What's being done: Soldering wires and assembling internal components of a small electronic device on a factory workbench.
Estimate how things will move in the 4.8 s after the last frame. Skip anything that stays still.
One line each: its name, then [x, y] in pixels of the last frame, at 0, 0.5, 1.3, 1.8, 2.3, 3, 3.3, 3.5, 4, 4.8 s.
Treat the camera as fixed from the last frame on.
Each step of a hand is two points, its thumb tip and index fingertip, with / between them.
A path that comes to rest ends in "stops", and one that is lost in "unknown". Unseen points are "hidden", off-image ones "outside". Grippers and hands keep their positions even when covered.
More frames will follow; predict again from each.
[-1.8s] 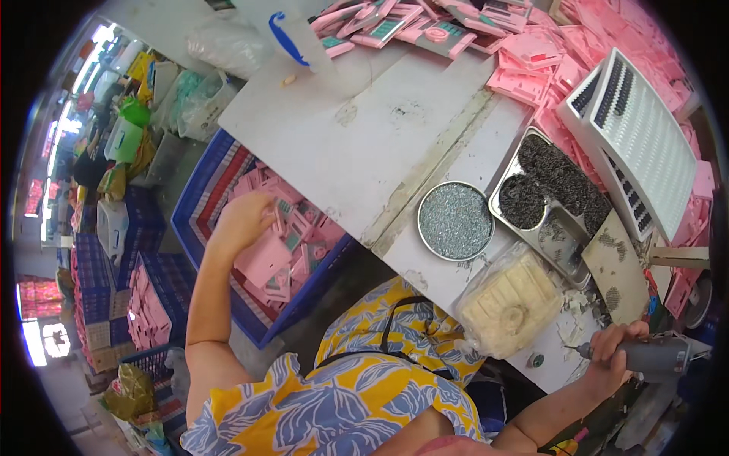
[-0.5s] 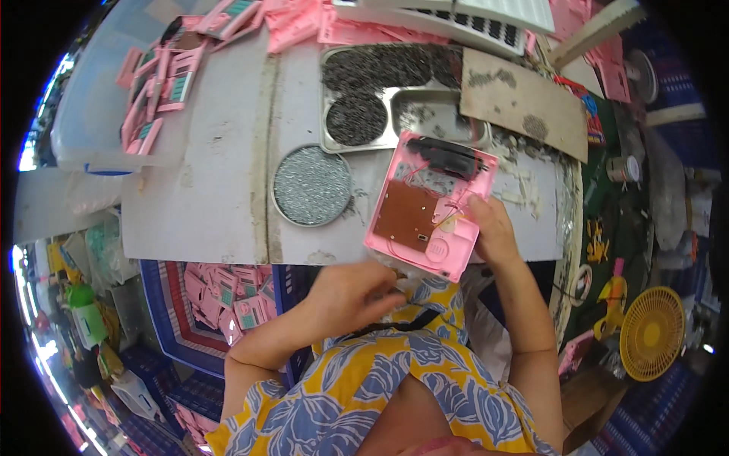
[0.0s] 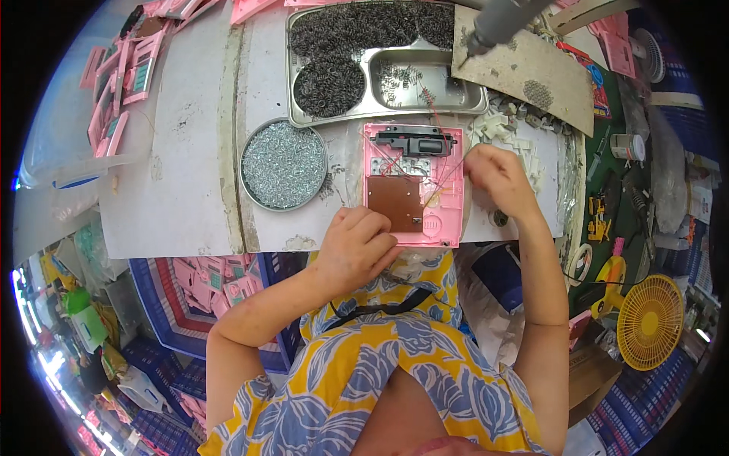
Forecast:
left hand: [394, 250]/[391, 244] [425, 213]/[425, 203] [427, 221]/[429, 207] [425, 217]/[426, 205] [401, 279]/[421, 268] [365, 267]/[357, 267] [373, 263]/[373, 245] [375, 253]/[374, 238] [380, 261]/[379, 245] [373, 254]/[381, 239]
right hand: [457, 166]/[469, 175] [483, 177]/[486, 171] [514, 244]/[518, 241] [455, 332]/[459, 328] [446, 293]/[438, 268] [384, 253]/[382, 235] [379, 255]/[383, 244] [464, 210]/[473, 192] outside [442, 232]/[443, 222]

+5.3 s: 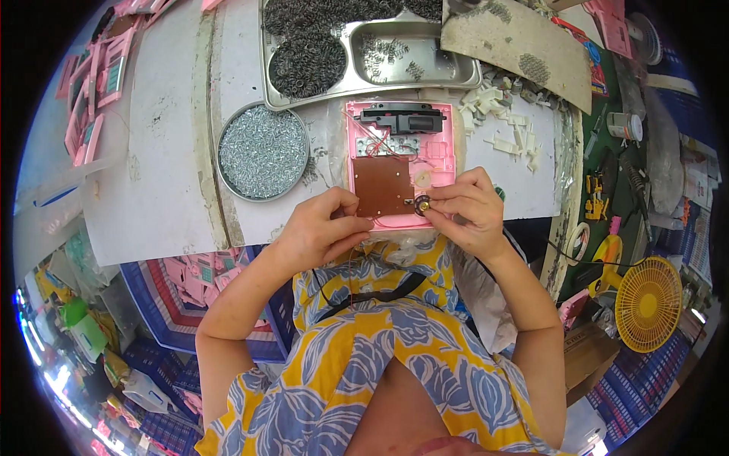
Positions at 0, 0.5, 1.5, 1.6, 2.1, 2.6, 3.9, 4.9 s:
white plastic latch: hidden hidden [524, 160] [526, 158] [451, 214] [444, 230] [434, 180] hidden
small metal coil spring: hidden hidden hidden hidden [411, 203] [419, 221] [418, 179] hidden
left hand: [362, 237]/[367, 226] [360, 240]/[370, 225] [413, 64]/[410, 59] [409, 53]/[410, 47] [391, 194]/[395, 180] [400, 219]/[397, 208] [403, 217]/[412, 203] [449, 189]/[444, 165]
right hand: [428, 216]/[436, 206] [428, 217]/[437, 208] [521, 166]/[529, 154] [521, 164]/[529, 152] [447, 230]/[455, 197] [443, 240]/[450, 219] [445, 195]/[444, 177] [516, 127]/[523, 109]

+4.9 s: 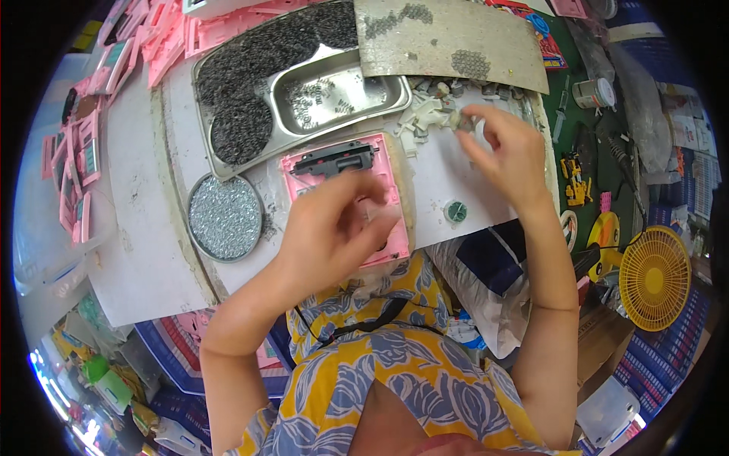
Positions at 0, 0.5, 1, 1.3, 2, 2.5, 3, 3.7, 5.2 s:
grey plastic button piece: [462, 122] [487, 216] [531, 183] [528, 181] [463, 213] [407, 243] [397, 254] [399, 272] hidden
left hand: [393, 221]/[385, 197] [474, 214]/[469, 207] [441, 54]/[445, 51] [451, 35]/[445, 32] [373, 265]/[384, 256] [386, 265]/[379, 239] [378, 263]/[373, 256] [370, 274]/[368, 264] [312, 182]/[306, 169]
right hand: [462, 133]/[466, 112] [490, 237]/[483, 202] [538, 201]/[521, 156] [523, 199]/[523, 163] [464, 221]/[459, 197] [407, 262]/[395, 220] [397, 266]/[391, 233] [398, 279]/[388, 265] [343, 196]/[346, 190]

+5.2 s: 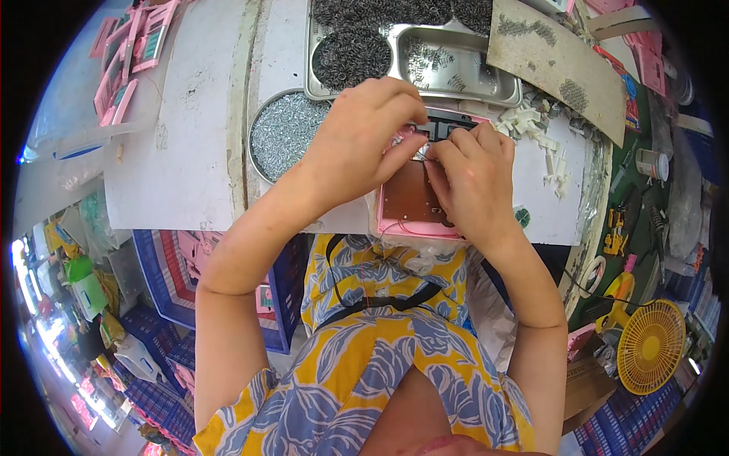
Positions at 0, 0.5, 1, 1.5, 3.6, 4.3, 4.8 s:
left hand: [416, 137]/[419, 121] [421, 183]/[426, 159] [422, 169]/[428, 132] [416, 160]/[418, 133] [460, 179]/[468, 157] [451, 167]/[452, 161] [465, 171]/[465, 161]
right hand: [433, 163]/[439, 159] [453, 171]/[457, 162] [447, 167]/[453, 160] [443, 165]/[452, 161] [473, 173]/[476, 165] [658, 244]/[655, 248] [550, 256]/[558, 246]

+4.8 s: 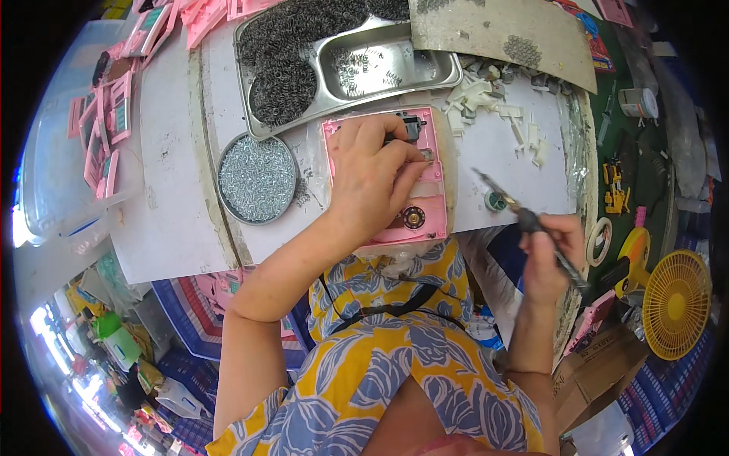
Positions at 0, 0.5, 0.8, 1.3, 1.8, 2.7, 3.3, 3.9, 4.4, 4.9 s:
black soldering iron: [533, 226] [497, 223] [496, 223] [495, 223] [507, 218] [504, 217] [496, 213] [496, 218] [496, 216] [508, 204]
left hand: [418, 167]/[414, 157] [415, 171]/[415, 159] [417, 171]/[416, 157] [416, 171]/[415, 156] [417, 170]/[416, 158] [414, 171]/[413, 158] [417, 164]/[413, 158] [420, 165]/[415, 156] [424, 166]/[416, 154] [348, 171]/[353, 154]
right hand: [534, 234]/[542, 221] [488, 225]/[500, 211] [489, 227]/[500, 211] [486, 230]/[499, 212] [499, 223]/[513, 206] [494, 225]/[510, 206] [486, 218]/[498, 200] [486, 221]/[501, 209] [485, 220]/[500, 207] [501, 212]/[516, 198]

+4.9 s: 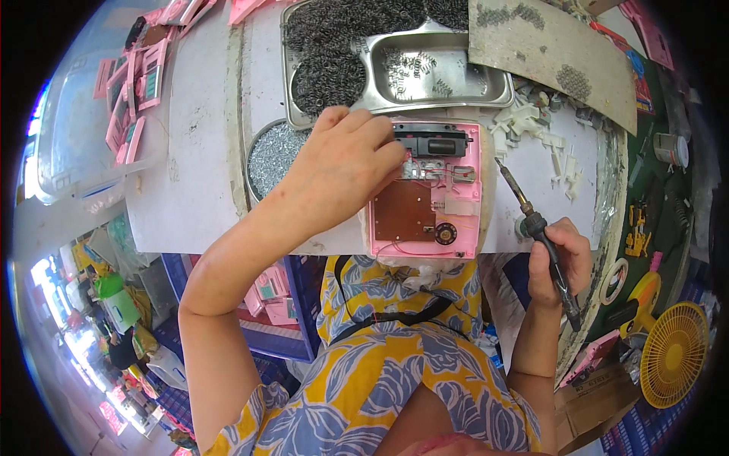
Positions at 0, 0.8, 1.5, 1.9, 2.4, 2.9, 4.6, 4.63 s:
black soldering iron: [540, 235] [532, 231] [474, 152] [487, 184] [505, 228] [504, 224] [512, 214] [512, 214]
left hand: [388, 175]/[396, 159] [422, 181]/[405, 180] [425, 178]/[425, 173] [426, 169]/[416, 162] [424, 165]/[413, 162] stops
right hand: [532, 242]/[549, 230] [522, 239]/[542, 222] [445, 172]/[462, 130] [455, 204]/[479, 179] [494, 229]/[509, 212] [490, 224]/[502, 211] [492, 212]/[503, 197] [492, 212]/[503, 198]

